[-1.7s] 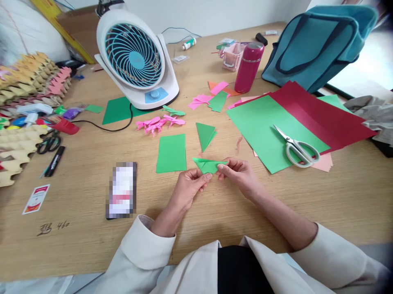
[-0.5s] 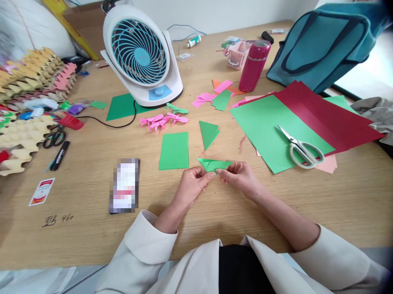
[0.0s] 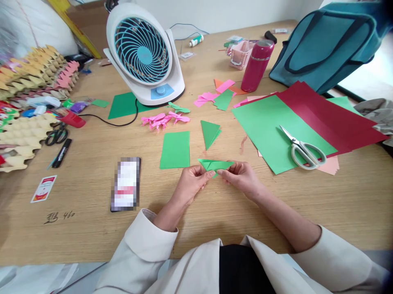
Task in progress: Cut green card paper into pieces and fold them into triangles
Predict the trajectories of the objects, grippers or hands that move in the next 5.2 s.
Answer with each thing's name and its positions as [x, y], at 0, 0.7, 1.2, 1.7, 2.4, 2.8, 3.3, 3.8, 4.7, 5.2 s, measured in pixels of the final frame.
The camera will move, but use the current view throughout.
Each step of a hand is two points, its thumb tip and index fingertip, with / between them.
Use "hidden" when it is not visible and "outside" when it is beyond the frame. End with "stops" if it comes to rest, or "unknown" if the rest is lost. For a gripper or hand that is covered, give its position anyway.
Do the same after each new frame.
left hand: [217, 171]/[206, 179] [216, 170]/[204, 179] [216, 170]/[204, 179] [216, 170]/[205, 180] [216, 170]/[205, 179] [217, 171]/[205, 178] [218, 171]/[207, 179] [217, 170]/[206, 180] [215, 170]/[204, 177] [198, 156]/[192, 167]
right hand: [214, 172]/[223, 179] [223, 161]/[225, 173] [221, 164]/[221, 174] [215, 172]/[221, 177] [211, 179]/[221, 185] [212, 179]/[219, 187] [211, 180]/[217, 186] [211, 181]/[215, 183] [212, 181]/[218, 185] [212, 178]/[219, 186]

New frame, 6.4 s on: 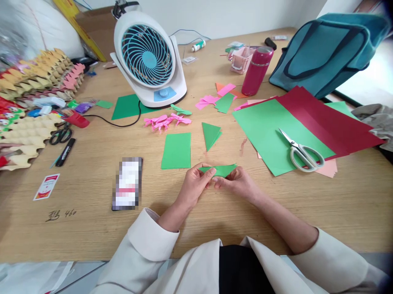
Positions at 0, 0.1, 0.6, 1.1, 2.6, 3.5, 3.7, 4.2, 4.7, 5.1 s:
folded green paper triangle: [219, 171] [219, 169] [214, 169] [209, 166] [214, 164] [222, 171] [222, 173] [225, 178] stops
left hand: [217, 168]/[213, 174] [218, 170]/[212, 176] [218, 173]/[212, 175] [219, 174]/[214, 174] [214, 169]/[208, 174] [218, 174]/[217, 177] [220, 176]/[217, 180] [222, 179]/[216, 186] stops
right hand: [211, 182]/[217, 189] [211, 181]/[219, 189] [219, 166]/[225, 175] [217, 171]/[222, 177] [215, 174]/[221, 179] [217, 172]/[223, 175] [216, 174]/[223, 178] [217, 173]/[227, 178] [231, 157]/[235, 162] [222, 165]/[225, 171]

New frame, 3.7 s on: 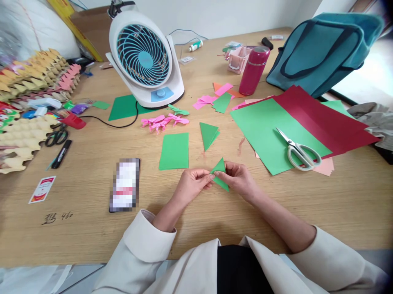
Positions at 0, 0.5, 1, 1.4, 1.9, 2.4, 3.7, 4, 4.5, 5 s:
folded green paper triangle: [220, 173] [223, 178] [223, 181] [222, 180] [216, 166] [218, 166] [214, 172] [217, 168] stops
left hand: [217, 176]/[215, 180] [219, 179]/[214, 186] [219, 182]/[215, 187] [220, 180]/[215, 185] [215, 171]/[213, 175] [214, 170]/[210, 177] [205, 162]/[207, 170] [208, 166]/[205, 175] [202, 164]/[204, 165] [209, 171]/[211, 170]
right hand: [213, 174]/[220, 178] [214, 173]/[224, 178] [228, 157]/[232, 162] [219, 165]/[222, 171] [213, 174]/[228, 181] [216, 172]/[228, 180] [213, 177]/[227, 184] [215, 173]/[226, 180] [217, 166]/[227, 180] [225, 159]/[226, 174]

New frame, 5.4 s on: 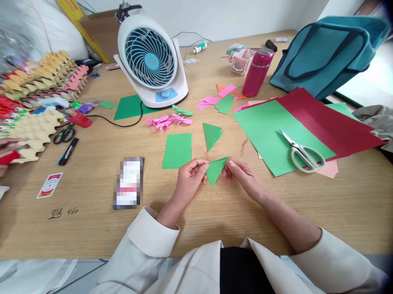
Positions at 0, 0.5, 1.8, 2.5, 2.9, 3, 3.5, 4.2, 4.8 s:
folded green paper triangle: [215, 170] [216, 173] [214, 165] [219, 182] [219, 183] [220, 183] [221, 190] [223, 190] [222, 203]
left hand: [209, 165]/[209, 167] [212, 166]/[211, 172] [207, 163]/[210, 160] [209, 172]/[215, 168] [209, 173]/[215, 176] [208, 174]/[216, 176] [207, 180]/[218, 185] [208, 185]/[221, 186] [212, 189]/[224, 188]
right hand: [227, 161]/[225, 176] [220, 166]/[227, 176] [220, 168]/[220, 162] [219, 177]/[214, 173] [222, 179]/[218, 176] [223, 179]/[220, 177] [227, 184]/[223, 185] [233, 182]/[227, 185] [233, 186]/[227, 189]

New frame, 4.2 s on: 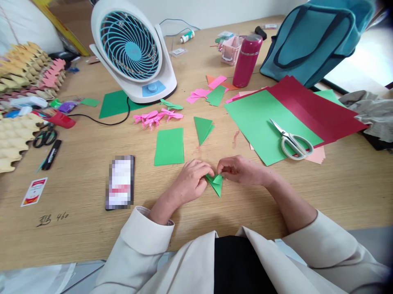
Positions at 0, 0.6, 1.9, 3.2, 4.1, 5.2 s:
folded green paper triangle: [216, 183] [216, 196] [211, 189] [217, 187] stops
left hand: [201, 180]/[214, 179] [206, 183]/[218, 181] [205, 177]/[208, 179] [219, 195]/[216, 183] [217, 186]/[213, 184] [214, 181]/[212, 181]
right hand: [226, 175]/[220, 177] [226, 179]/[220, 182] [218, 185]/[212, 180] [222, 182]/[222, 184] [223, 187]/[222, 184] [221, 185]/[224, 185]

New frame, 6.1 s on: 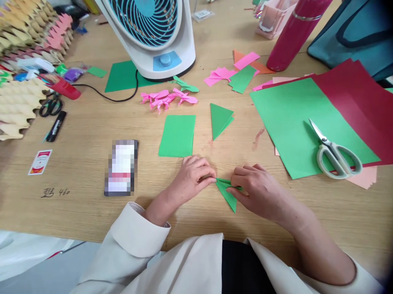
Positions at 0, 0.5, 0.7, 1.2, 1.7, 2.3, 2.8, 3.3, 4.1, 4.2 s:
left hand: [217, 180]/[213, 181] [216, 177]/[213, 180] [216, 178]/[212, 179] [213, 176]/[213, 179] [214, 176]/[212, 180] [212, 176]/[212, 179] [222, 182]/[213, 178] [210, 187]/[215, 181] [209, 196]/[220, 188] [210, 196]/[220, 187]

